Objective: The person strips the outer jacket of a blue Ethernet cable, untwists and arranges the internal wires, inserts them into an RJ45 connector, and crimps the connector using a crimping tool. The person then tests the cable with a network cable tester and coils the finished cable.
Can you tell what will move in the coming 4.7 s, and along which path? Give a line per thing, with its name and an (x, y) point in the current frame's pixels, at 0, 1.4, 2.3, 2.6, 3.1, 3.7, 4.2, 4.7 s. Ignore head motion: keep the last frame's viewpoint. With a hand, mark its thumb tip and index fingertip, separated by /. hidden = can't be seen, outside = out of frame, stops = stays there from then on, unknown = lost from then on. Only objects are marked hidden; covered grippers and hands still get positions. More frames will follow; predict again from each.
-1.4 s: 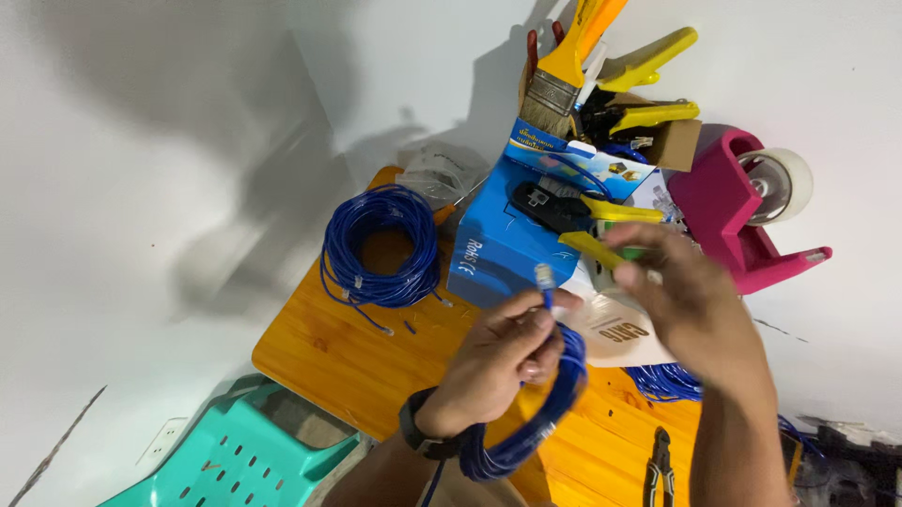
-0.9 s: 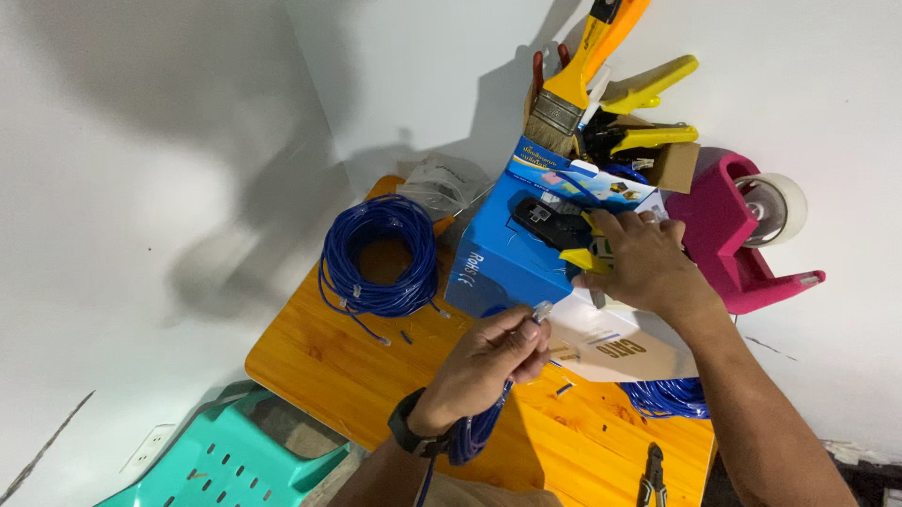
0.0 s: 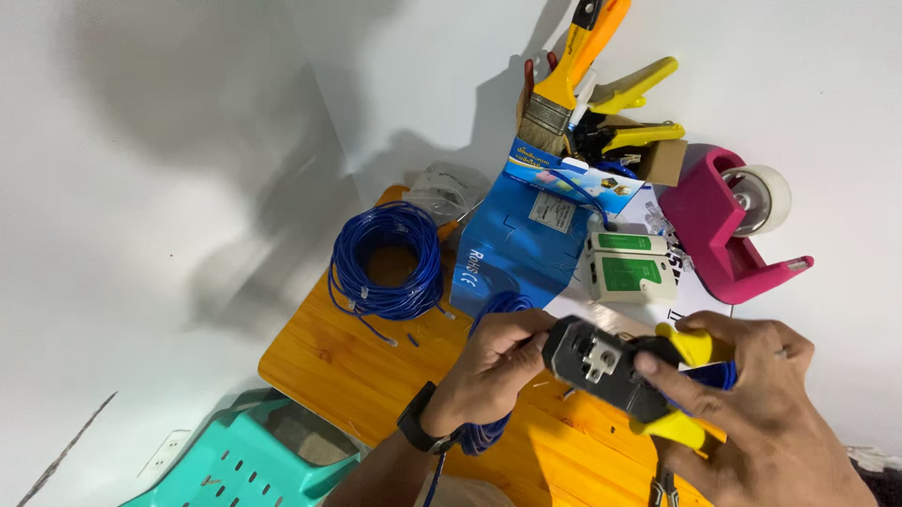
small coil of blue Ethernet cable: (486, 425) (493, 438) (498, 436) (501, 439) (497, 441) (491, 434) (498, 429) (496, 437)
black crimping tool with yellow handles: (641, 375) (617, 382) (612, 385) (611, 385) (606, 384) (618, 361) stops
left hand: (554, 340)/(569, 348) (525, 352)/(548, 330) (524, 356)/(550, 342) (527, 360)/(549, 343) (528, 362)/(548, 342) (543, 349)/(546, 332) (540, 343)/(550, 332) (534, 340)/(550, 334)
right hand: (668, 451)/(640, 366) (638, 424)/(575, 382) (633, 385)/(651, 333) (630, 387)/(645, 338) (642, 389)/(645, 353) (660, 362)/(661, 313) (648, 357)/(652, 310) (649, 350)/(653, 302)

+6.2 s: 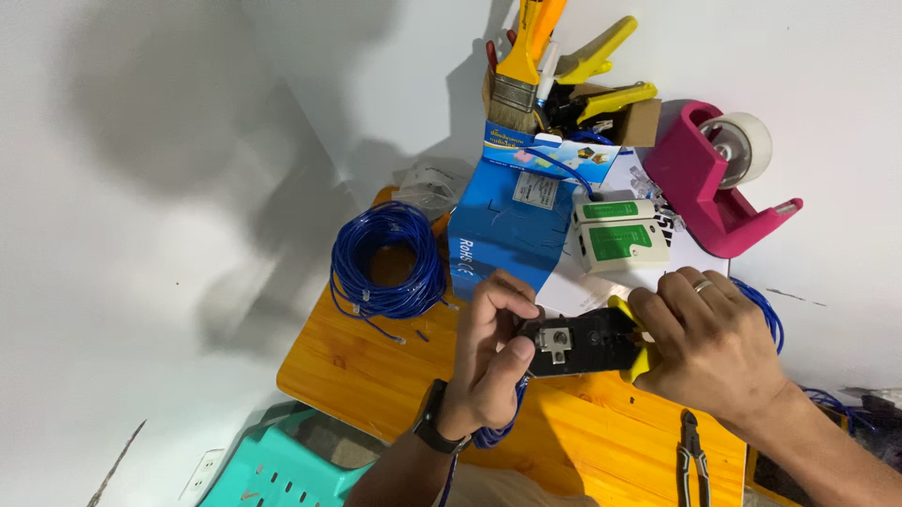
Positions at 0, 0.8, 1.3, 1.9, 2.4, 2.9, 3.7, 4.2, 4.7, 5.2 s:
small coil of blue Ethernet cable: (502, 420) (466, 407) (436, 403) (444, 371) (452, 328) (482, 349) (553, 385) (576, 365) (562, 387) (540, 385)
black crimping tool with yellow handles: (606, 341) (547, 221) (496, 210) (498, 218) (513, 227) stops
left hand: (526, 341)/(526, 316) (489, 362)/(522, 363) (475, 359)/(499, 361) (470, 296)/(493, 308) (464, 193)/(491, 204) (509, 235)/(536, 249) (597, 293)/(617, 323) (613, 234)/(646, 263) (548, 228)/(575, 243) (540, 281)/(520, 275)
right hand: (652, 334)/(640, 301) (543, 273)/(558, 197) (482, 247)/(517, 189) (505, 252)/(523, 202) (494, 350)/(483, 316) (438, 464)/(424, 445) (451, 458)/(457, 442) (522, 424)/(530, 412) (606, 368)/(595, 356) (654, 304)/(636, 302)

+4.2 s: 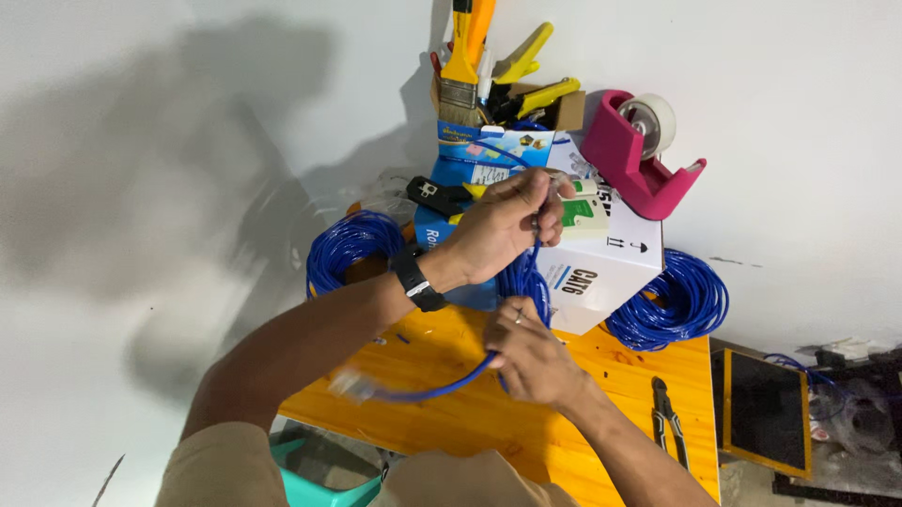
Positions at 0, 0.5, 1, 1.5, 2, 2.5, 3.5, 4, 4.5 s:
small coil of blue Ethernet cable: (523, 293) (513, 315) (498, 324) (503, 319) (489, 313) (468, 343) (470, 356) (520, 348) (506, 361)
white and green network cable tester: (581, 208) (581, 208) (581, 208) (581, 208) (581, 208) (566, 207) (565, 218) stops
left hand: (535, 172)/(567, 196) (485, 178)/(510, 190) (485, 228)/(468, 226) (493, 204)/(510, 197) (477, 221)/(457, 243) (466, 248)/(456, 269) (512, 267)/(499, 267) (527, 258)/(530, 270) (520, 256)/(525, 271)
right hand: (485, 358)/(491, 347) (549, 295)/(539, 287) (586, 244)/(572, 246) (534, 269)/(524, 295) (519, 285)/(513, 293) (537, 234)/(593, 198) (560, 262)/(583, 207) (556, 277)/(588, 209) (552, 282)/(588, 210)

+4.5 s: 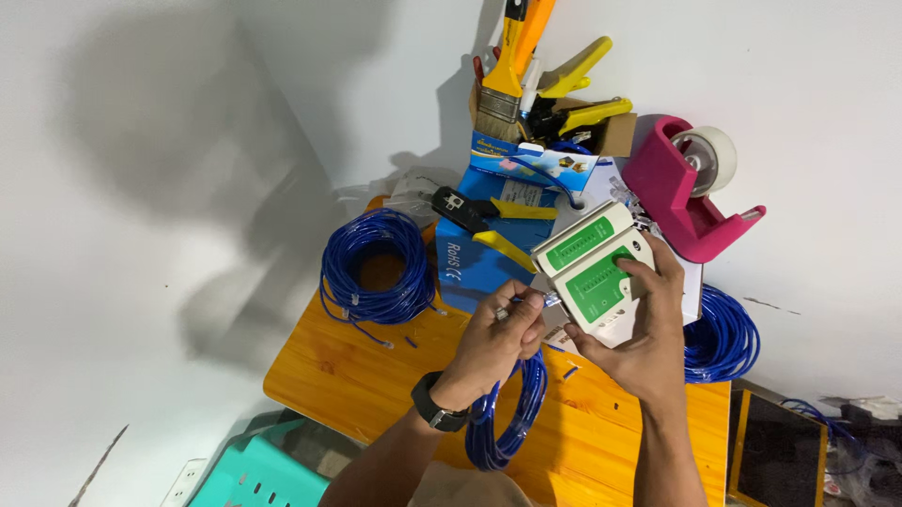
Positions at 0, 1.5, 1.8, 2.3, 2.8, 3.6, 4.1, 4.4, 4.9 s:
small coil of blue Ethernet cable: (507, 408) (535, 411) (545, 394) (494, 393) (509, 396) (531, 396) (513, 379) (521, 391) (530, 392)
white and green network cable tester: (592, 268) (671, 266) (671, 266) (630, 272) (612, 279) (595, 280) (601, 296) (608, 296) (614, 297)
left hand: (537, 296)/(540, 312) (545, 322)/(564, 286) (549, 315)/(568, 282) (544, 309)/(545, 297) (544, 307)/(543, 296) (535, 323)/(543, 272) (541, 332)/(549, 280) (545, 334)/(554, 282) (548, 337)/(557, 283)
right hand: (568, 329)/(618, 261) (656, 333)/(707, 258) (656, 334)/(707, 256) (613, 338)/(647, 266) (601, 345)/(629, 274) (646, 306)/(675, 231) (638, 305)/(648, 253) (642, 307)/(655, 254) (652, 311)/(663, 255)

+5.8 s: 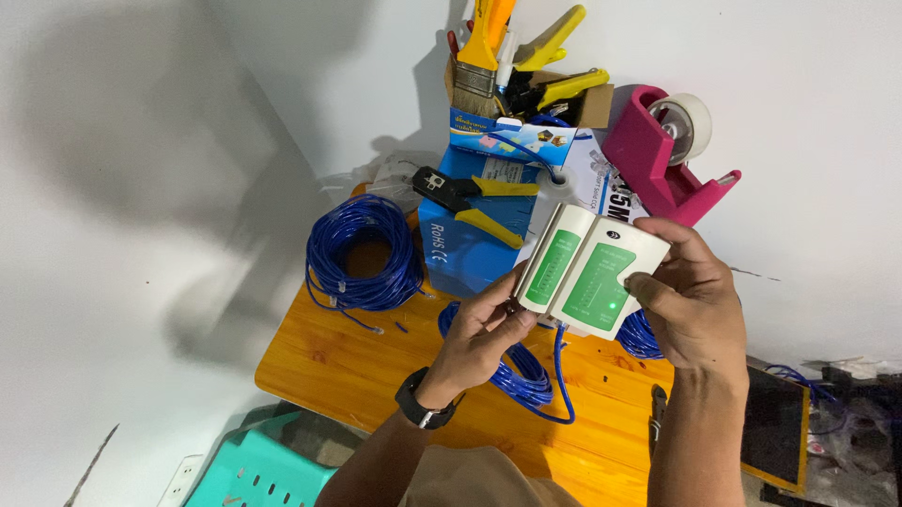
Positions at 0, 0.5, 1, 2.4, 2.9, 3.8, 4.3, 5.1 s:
small coil of blue Ethernet cable: (513, 369) (515, 368) (497, 364) (525, 394) (514, 392) stops
white and green network cable tester: (591, 270) (581, 276) (581, 277) (579, 290) stops
left hand: (538, 312)/(544, 255) (556, 329)/(518, 241) (553, 328)/(525, 248) (546, 343)/(517, 257) (542, 348)/(515, 262) stops
right hand: (631, 285)/(638, 228) (614, 283)/(623, 224) (613, 276)/(616, 233) (625, 292)/(633, 240) (624, 299)/(632, 244) stops

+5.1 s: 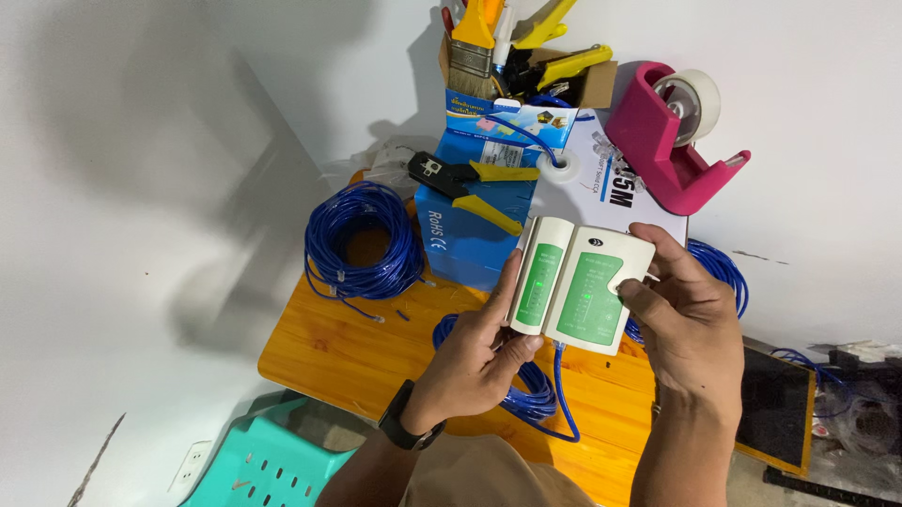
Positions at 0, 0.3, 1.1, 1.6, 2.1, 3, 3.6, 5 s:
small coil of blue Ethernet cable: (516, 380) (513, 383) (510, 377) (479, 350) (521, 376) (512, 383) (480, 382) (537, 268)
white and green network cable tester: (579, 284) (580, 285) (579, 282) (584, 284) (590, 267) (582, 254) (621, 204) (586, 193)
left hand: (540, 340)/(513, 252) (540, 340)/(513, 252) (539, 338)/(514, 252) (551, 341)/(529, 259) (528, 323)/(541, 299) (537, 316)/(548, 300) (508, 305)/(509, 313) (406, 228)/(314, 202)
right hand: (623, 288)/(635, 231) (623, 288)/(634, 230) (614, 287)/(628, 230) (615, 288)/(620, 240) (642, 274)/(654, 221) (632, 259)/(647, 209) (650, 217)/(671, 193) (550, 271)/(561, 239)

